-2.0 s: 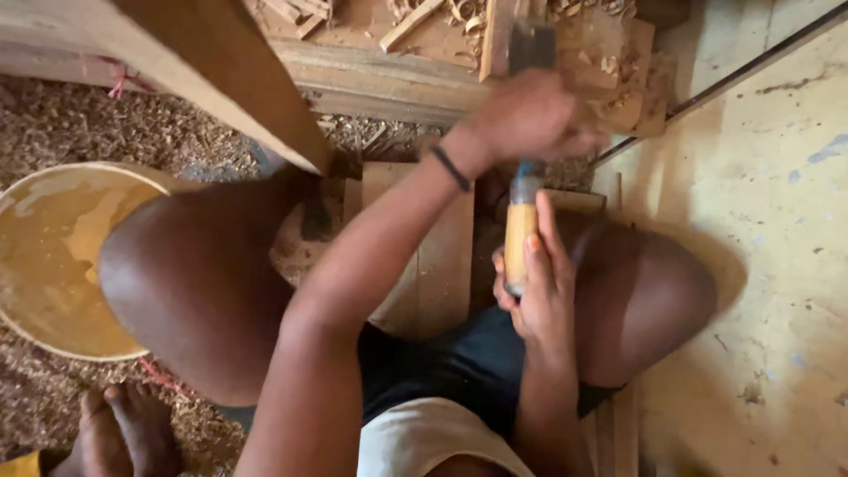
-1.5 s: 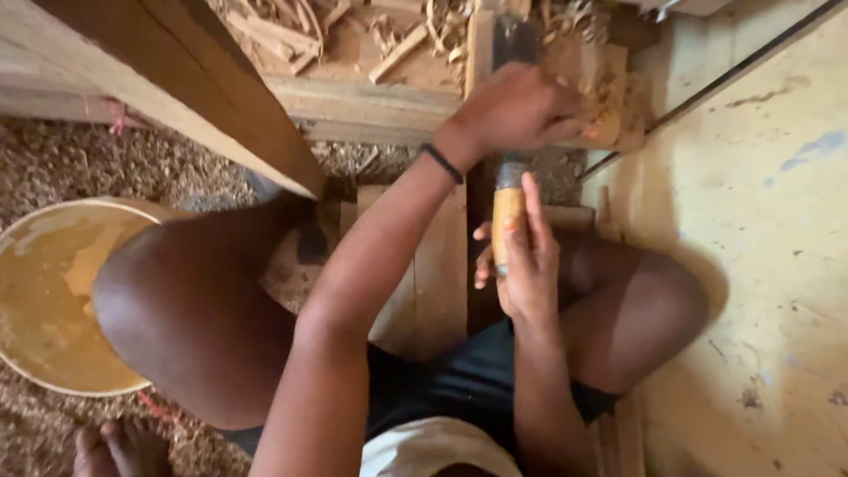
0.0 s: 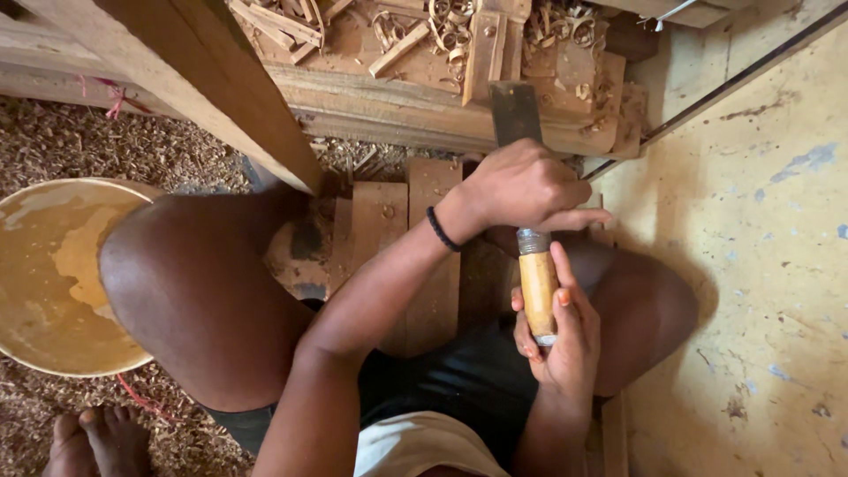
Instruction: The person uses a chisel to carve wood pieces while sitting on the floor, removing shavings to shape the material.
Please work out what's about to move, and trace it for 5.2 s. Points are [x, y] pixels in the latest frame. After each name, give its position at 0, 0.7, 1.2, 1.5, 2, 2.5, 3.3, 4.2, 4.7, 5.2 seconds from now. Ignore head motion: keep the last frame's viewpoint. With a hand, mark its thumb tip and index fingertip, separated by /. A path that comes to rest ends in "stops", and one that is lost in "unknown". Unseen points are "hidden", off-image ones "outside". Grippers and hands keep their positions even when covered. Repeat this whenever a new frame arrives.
wide chisel with wooden handle: [529, 215] [524, 215] [514, 203] [512, 183] [506, 146] [562, 166] [528, 212] stops
left hand: [600, 224]/[550, 205] [601, 208]/[547, 195] [592, 200]/[545, 188] [589, 176]/[550, 165] [586, 145]/[557, 123] [481, 75]/[462, 56] [492, 91]/[494, 65] [499, 100]/[512, 30] [494, 89]/[492, 57] [488, 90]/[472, 58]
right hand: [570, 292]/[553, 246] [548, 288]/[543, 243] [528, 277]/[528, 237] [522, 248]/[524, 212] [523, 208]/[522, 171] [566, 242]/[574, 198] [517, 281]/[535, 245] stops

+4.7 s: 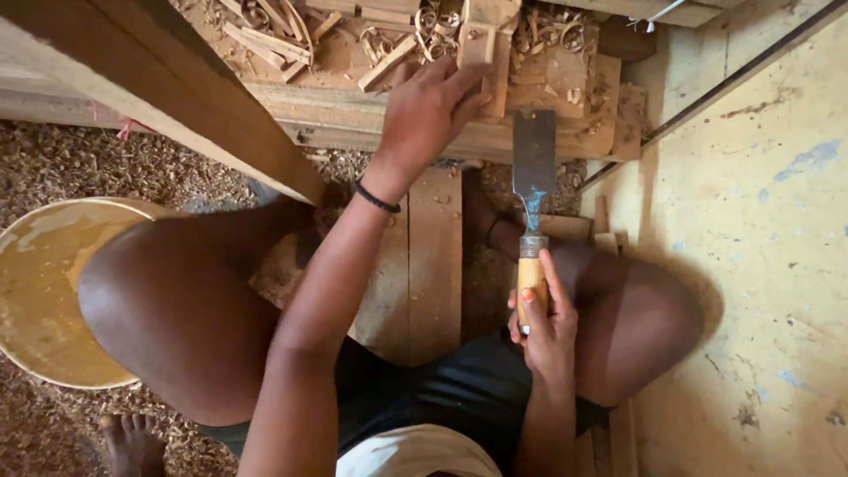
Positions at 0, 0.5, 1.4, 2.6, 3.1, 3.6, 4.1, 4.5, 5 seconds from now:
wide chisel with wooden handle: [533, 220] [531, 221] [531, 220] [529, 219] [552, 231] [521, 228] [517, 220] [511, 217] [511, 162]
left hand: [487, 97]/[484, 66] [481, 99]/[465, 68] [483, 103]/[480, 56] [490, 97]/[485, 48] [529, 120]/[491, 24] [595, 231]/[555, 220] [586, 216]/[549, 207] [582, 215]/[541, 195] [580, 141]/[565, 131]
right hand: [524, 291]/[541, 253] [523, 292]/[540, 254] [523, 292]/[541, 253] [525, 292]/[539, 253] [561, 305]/[564, 267] [547, 310]/[539, 265] [543, 301]/[535, 259] [520, 293]/[521, 253] [517, 225]/[516, 189]

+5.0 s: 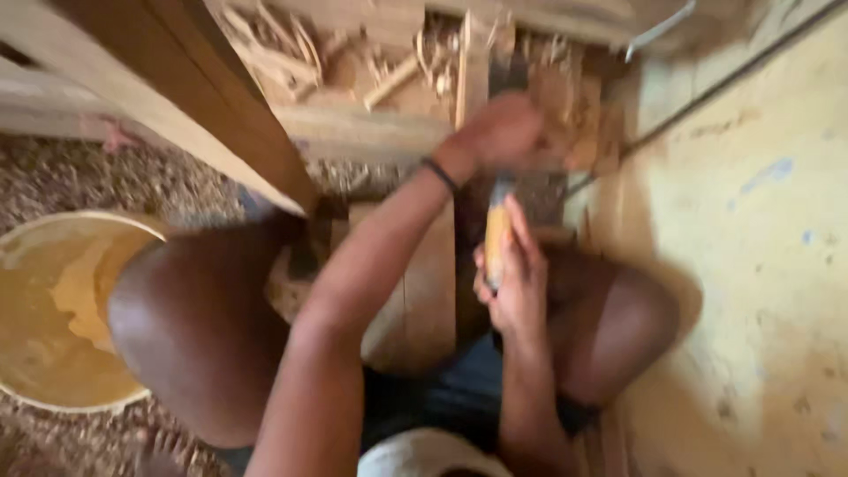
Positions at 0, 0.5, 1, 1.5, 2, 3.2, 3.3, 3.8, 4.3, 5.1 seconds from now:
wide chisel with wooden handle: [502, 175] [513, 172] [526, 225] [526, 235] [523, 229] [525, 229] [525, 228] [526, 232] [521, 228] [511, 226]
left hand: [565, 156]/[551, 146] [591, 179]/[558, 155] [592, 235]/[547, 215] [590, 240]/[555, 227] [590, 229]/[547, 218] [593, 227]/[550, 220] [592, 227]/[549, 220] [592, 231]/[551, 224] [588, 227]/[543, 218] [579, 222]/[540, 211]
right hand: [510, 235]/[507, 201] [545, 236]/[523, 201] [563, 296]/[538, 256] [568, 304]/[542, 262] [556, 299]/[537, 258] [560, 301]/[542, 262] [559, 300]/[541, 262] [562, 303]/[542, 264] [557, 300]/[537, 263] [526, 291]/[511, 261]

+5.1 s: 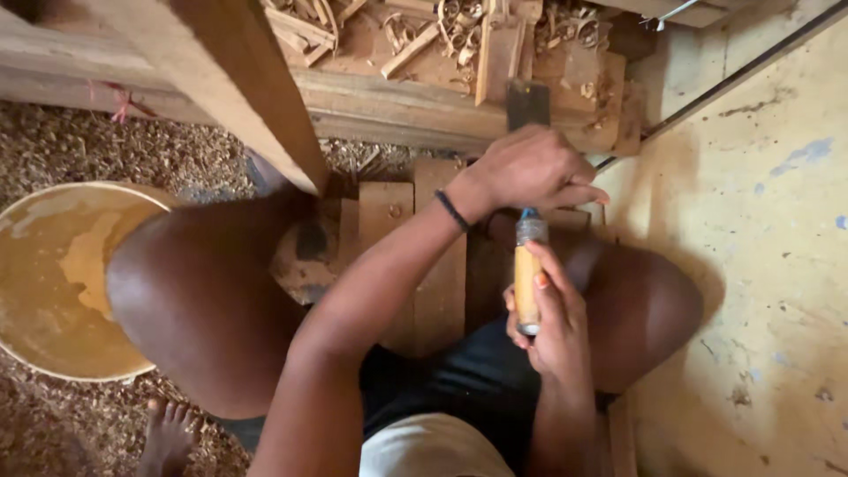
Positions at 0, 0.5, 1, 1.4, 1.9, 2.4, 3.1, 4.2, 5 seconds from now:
wide chisel with wooden handle: [529, 207] [532, 181] [514, 149] [547, 156] [560, 209] [551, 213] [540, 208] [526, 159] [544, 192]
left hand: [601, 203]/[560, 192] [605, 175]/[568, 162] [588, 129]/[563, 119] [630, 165]/[606, 144] [641, 210]/[594, 196] [628, 208]/[581, 199] [618, 178]/[572, 180] [596, 133]/[584, 124] [511, 99]/[501, 56]
right hand: [543, 273]/[527, 242] [545, 248]/[531, 221] [515, 202]/[504, 175] [575, 228]/[550, 197] [595, 287]/[568, 254] [587, 287]/[558, 256] [555, 282]/[535, 258] [539, 220]/[522, 202] [534, 255]/[550, 221]

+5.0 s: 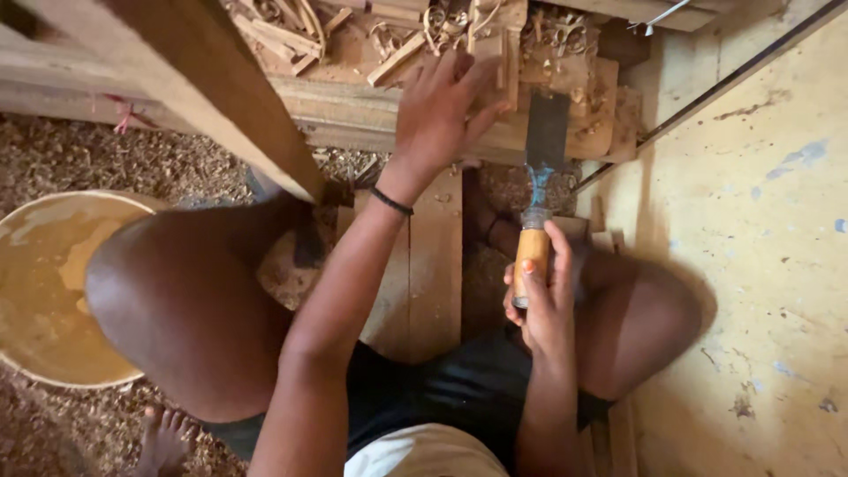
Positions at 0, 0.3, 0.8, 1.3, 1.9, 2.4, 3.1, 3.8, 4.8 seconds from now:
wide chisel with wooden handle: [538, 199] [535, 196] [533, 197] [531, 199] [525, 200] [549, 217] [526, 217] [520, 208] [549, 204]
left hand: [501, 106]/[490, 64] [502, 113]/[494, 67] [497, 105]/[487, 72] [496, 102]/[486, 74] [492, 96]/[475, 69] [597, 210]/[600, 135] [594, 219]/[554, 209] [586, 201]/[556, 193] [624, 201]/[575, 192]
right hand: [528, 262]/[545, 228] [518, 260]/[544, 225] [516, 263]/[545, 227] [509, 266]/[546, 225] [522, 268]/[543, 231] [562, 291]/[569, 249] [552, 288]/[548, 248] [531, 280]/[536, 238] [570, 279]/[571, 232]

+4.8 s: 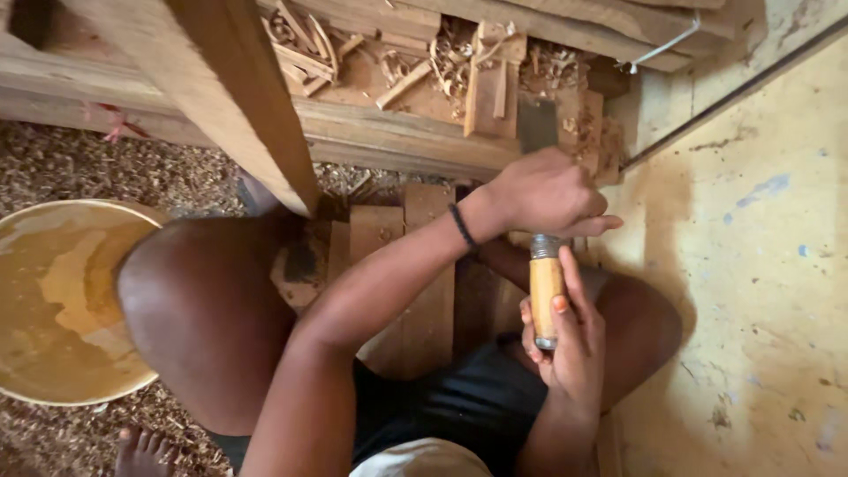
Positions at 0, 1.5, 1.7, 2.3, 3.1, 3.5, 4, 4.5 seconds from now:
wide chisel with wooden handle: [542, 225] [530, 238] [531, 235] [529, 232] [510, 191] [509, 180] [534, 195] [505, 216]
left hand: [612, 225]/[566, 215] [601, 232]/[556, 228] [599, 227]/[559, 223] [593, 209]/[559, 211] [576, 175]/[555, 172] [568, 166]/[561, 156] [612, 195]/[574, 189] [579, 213]/[545, 209]
right hand: [563, 298]/[562, 252] [558, 303]/[552, 263] [555, 302]/[551, 261] [541, 305]/[539, 261] [513, 260]/[510, 227] [511, 237]/[514, 201] [542, 264]/[550, 223] [522, 279]/[525, 241]

